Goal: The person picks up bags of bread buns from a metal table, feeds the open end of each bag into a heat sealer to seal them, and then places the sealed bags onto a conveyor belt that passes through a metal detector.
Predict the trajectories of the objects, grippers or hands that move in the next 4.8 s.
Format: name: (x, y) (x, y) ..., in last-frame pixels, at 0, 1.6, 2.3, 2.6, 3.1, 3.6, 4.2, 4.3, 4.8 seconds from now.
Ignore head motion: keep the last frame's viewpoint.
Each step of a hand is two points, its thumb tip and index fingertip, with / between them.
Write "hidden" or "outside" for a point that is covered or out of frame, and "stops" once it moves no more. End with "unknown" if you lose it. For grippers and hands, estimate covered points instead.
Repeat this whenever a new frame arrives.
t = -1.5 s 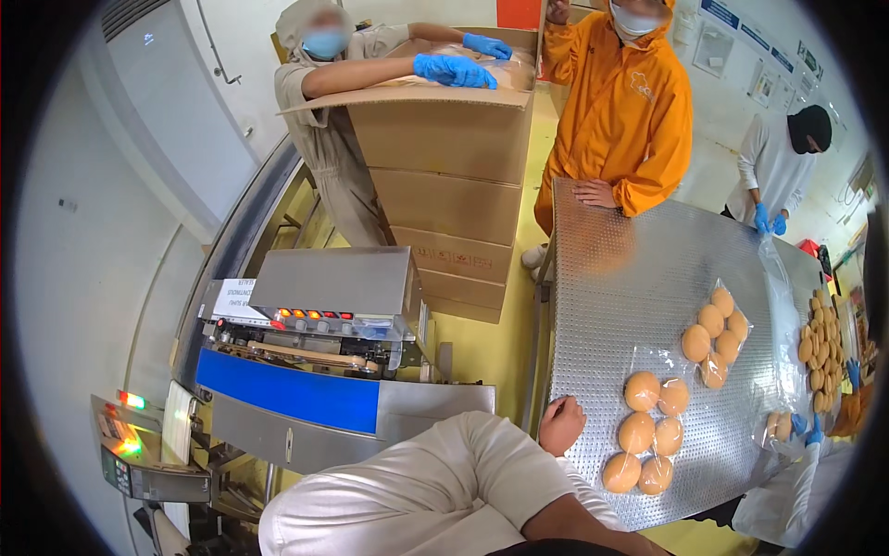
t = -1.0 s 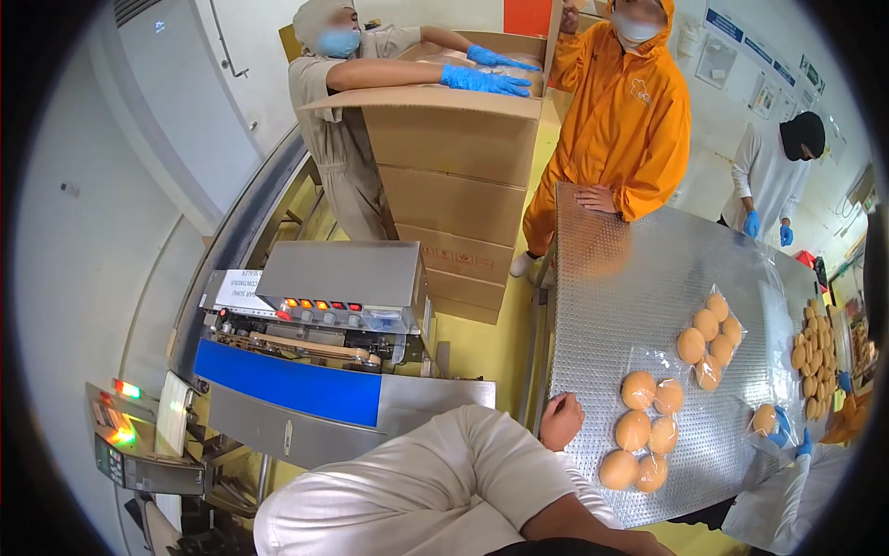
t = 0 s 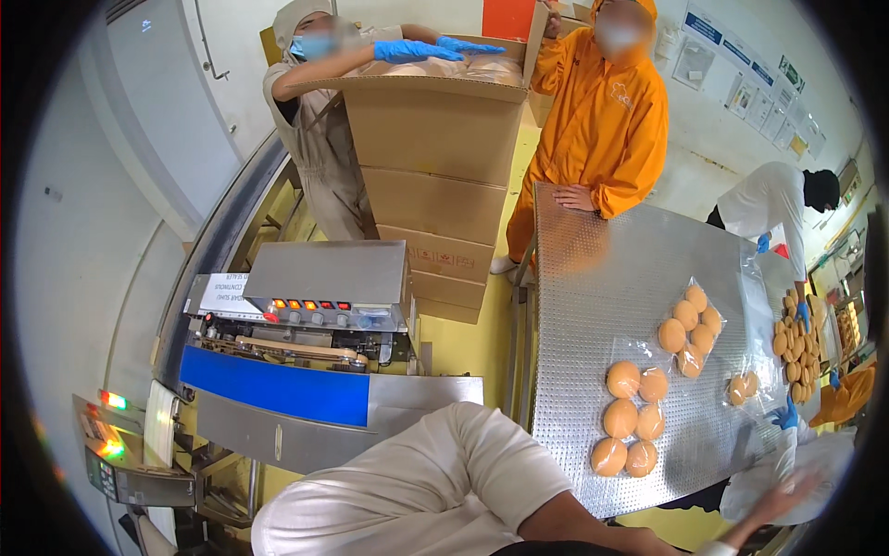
clear plastic bag of six buns: (632, 417) (632, 417) (625, 417) (585, 445) (565, 464) (566, 454) (567, 448) (561, 445) (441, 433)
left hand: outside (572, 439)/(597, 430) (488, 419)/(496, 419) (516, 420)/(513, 419) (523, 407)/(523, 411) (517, 405)/(517, 411) (518, 407)/(518, 410) (509, 407)/(508, 409) (394, 374)/(398, 384)
right hand: (800, 472)/(816, 470) (584, 418)/(558, 401) (650, 382)/(666, 371) (589, 415)/(606, 394) (595, 388)/(592, 380) (597, 366)/(595, 372) (586, 369)/(584, 371) (580, 364)/(578, 367) (479, 358)/(475, 359)

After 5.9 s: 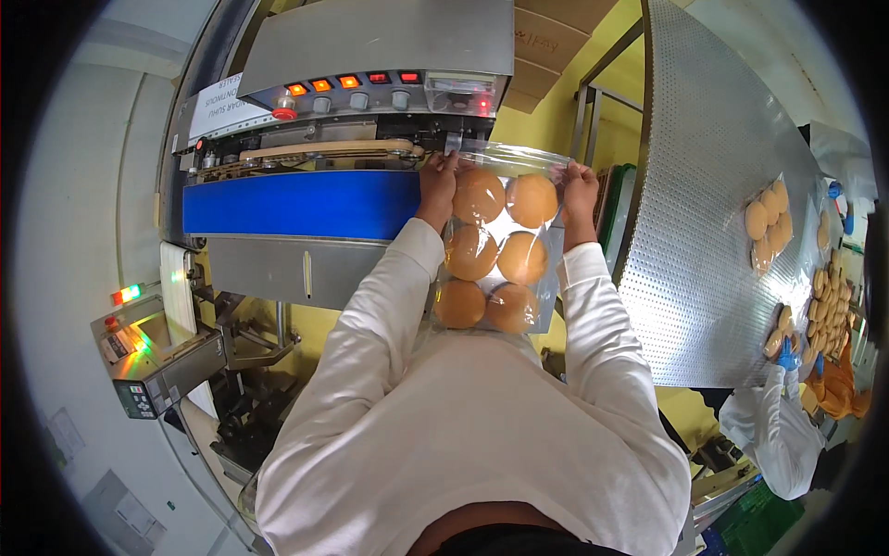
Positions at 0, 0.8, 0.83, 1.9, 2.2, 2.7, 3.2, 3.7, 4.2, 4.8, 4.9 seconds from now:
left hand: (455, 154)/(462, 158) (390, 86)/(401, 37) (391, 86)/(401, 37) (458, 174)/(439, 172) (458, 170)/(447, 170) (452, 162)/(452, 169) (441, 157)/(449, 161) (449, 156)/(454, 162) (445, 156)/(449, 165) (449, 153)/(452, 160) (444, 152)/(449, 157)

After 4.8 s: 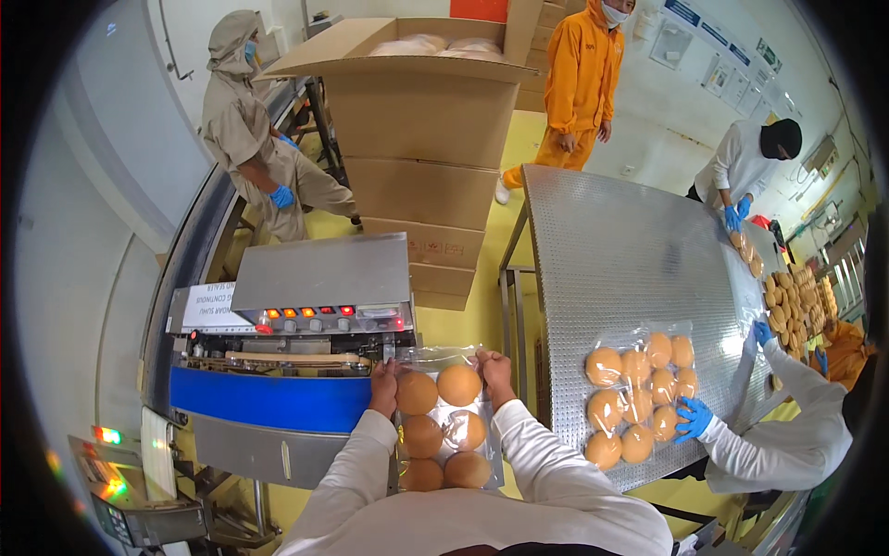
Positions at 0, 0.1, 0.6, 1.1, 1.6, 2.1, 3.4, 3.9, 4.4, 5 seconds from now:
clear plastic bag of six buns: (442, 425) (441, 426) (443, 427) (443, 425) (408, 430) (371, 433) (269, 424) (248, 417) (223, 422) outside
left hand: (391, 358)/(395, 364) (387, 358)/(392, 361) (385, 359)/(392, 365) (391, 382)/(395, 388) (363, 381)/(368, 385) (321, 386)/(327, 388) (245, 417)/(250, 413) (215, 414)/(222, 408) (203, 418)/(212, 413) (221, 554)/outside
right hand: (480, 350)/(479, 356) (480, 351)/(477, 355) (478, 350)/(475, 352) (491, 350)/(488, 357) (460, 348)/(457, 354) (416, 351)/(413, 355) (374, 445)/(378, 439) (381, 440)/(383, 437) (363, 426)/(361, 426) (273, 423)/(274, 423)

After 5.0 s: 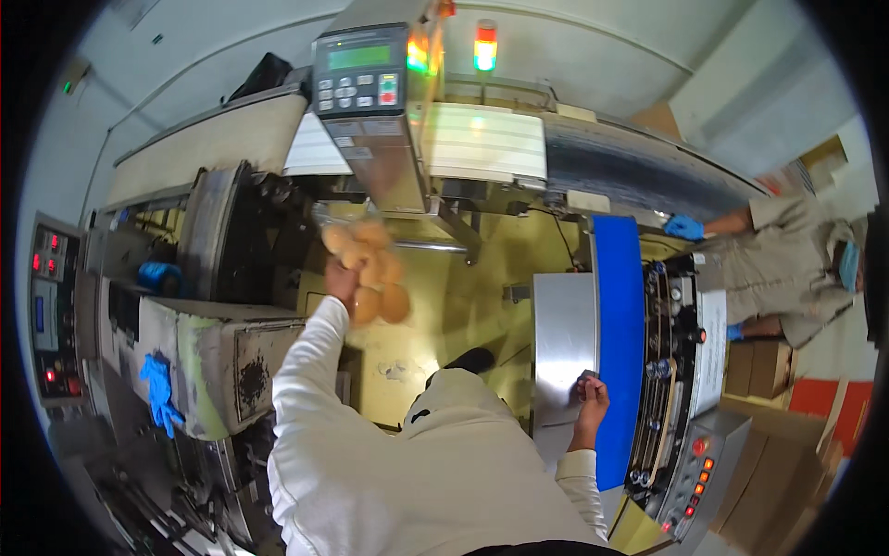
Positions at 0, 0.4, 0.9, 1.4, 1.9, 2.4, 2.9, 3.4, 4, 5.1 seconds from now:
clear plastic bag of six buns: (364, 268) (279, 161) (379, 210) (629, 346) (629, 346) (629, 346) (629, 346) (629, 346) hidden hidden
clear plastic bag of six buns: outside outside outside outside outside outside outside outside (561, 513) (573, 510)
left hand: (366, 259)/(353, 253) (274, 161)/(273, 166) (491, 382)/(485, 383) (538, 497)/(535, 495) outside/(577, 549) outside outside (589, 553)/(583, 553) (622, 473)/(614, 472) (619, 472)/(611, 473)
right hand: (590, 380)/(587, 378) (582, 378)/(584, 373) (574, 439)/(575, 440) outside outside outside outside outside (613, 520)/(612, 517) (617, 521)/(616, 519)

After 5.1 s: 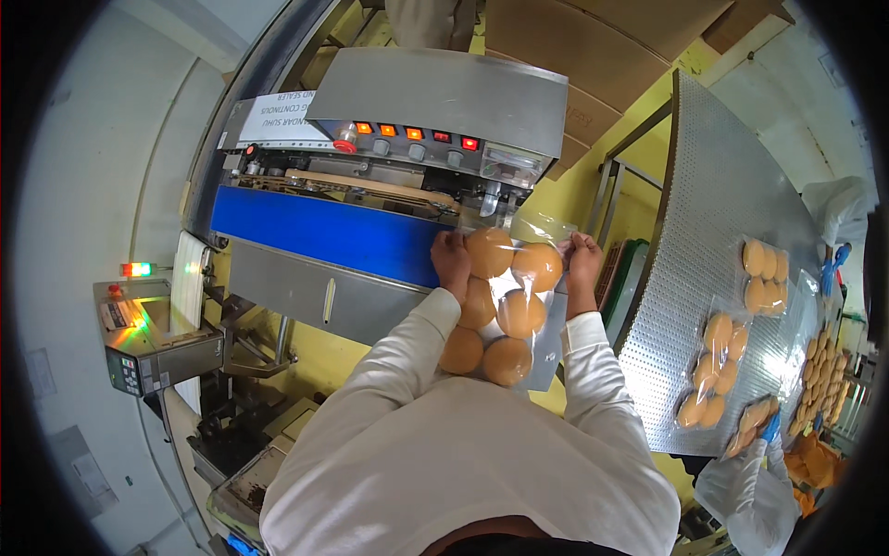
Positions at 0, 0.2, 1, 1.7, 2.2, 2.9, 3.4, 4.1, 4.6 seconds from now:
clear plastic bag of six buns: (500, 302) (477, 300) (402, 277) (338, 258) (310, 245) (281, 238) (255, 338) (182, 397) hidden
left hand: (458, 231)/(461, 240) (433, 225)/(436, 234) (377, 269)/(357, 256) (306, 249)/(310, 246) (273, 239)/(278, 232) (245, 241)/(258, 238) (240, 360)/(245, 363) (235, 369)/(236, 375) (364, 348)/(367, 350)
right hand: (576, 235)/(572, 236) (554, 227)/(549, 227) (450, 270)/(462, 255) (437, 364)/(437, 366) (387, 335)/(387, 339) (377, 306)/(379, 304) (349, 296)/(350, 297) (348, 297)/(348, 296) (590, 319)/(596, 316)

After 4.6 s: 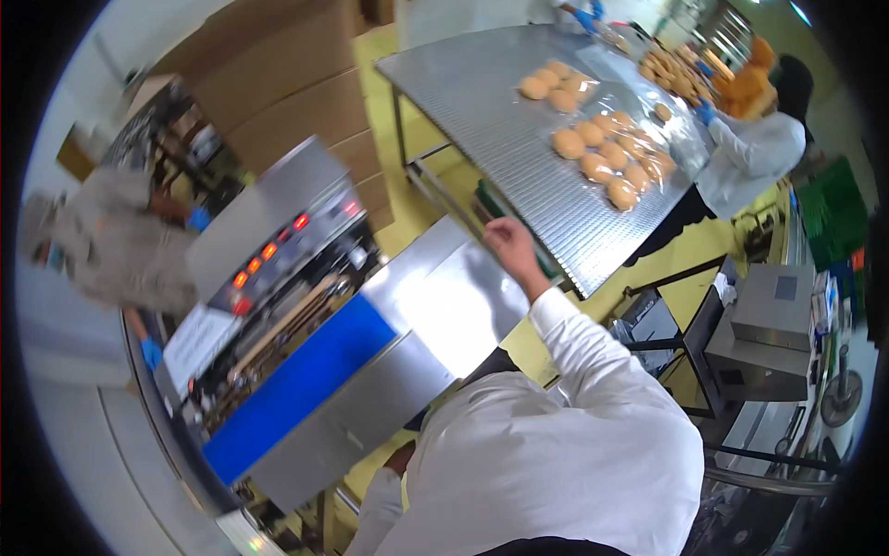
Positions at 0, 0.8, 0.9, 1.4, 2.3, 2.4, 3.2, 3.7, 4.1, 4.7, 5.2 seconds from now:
clear plastic bag of six buns: (599, 161) (580, 201) (564, 217) (549, 216) (432, 311) (430, 310) (424, 309) (390, 342) (358, 368) (321, 407) (292, 432)
left hand: (414, 450)/(419, 450) (490, 211)/(487, 217) (485, 218)/(484, 224) (494, 237)/(491, 239) (357, 284)/(359, 289) (353, 283)/(357, 290) (349, 305)/(357, 310) (316, 338)/(325, 343) (334, 377)/(320, 389) (299, 422)/(302, 416) (268, 448)/(270, 444)
right hand: (483, 239)/(484, 233) (560, 200)/(560, 188) (555, 185)/(558, 175) (498, 170)/(501, 175) (420, 222)/(417, 228) (421, 220)/(418, 225) (411, 221)/(412, 225) (377, 251)/(376, 253) (374, 325)/(375, 303) (397, 372)/(399, 372) (396, 367)/(397, 368)

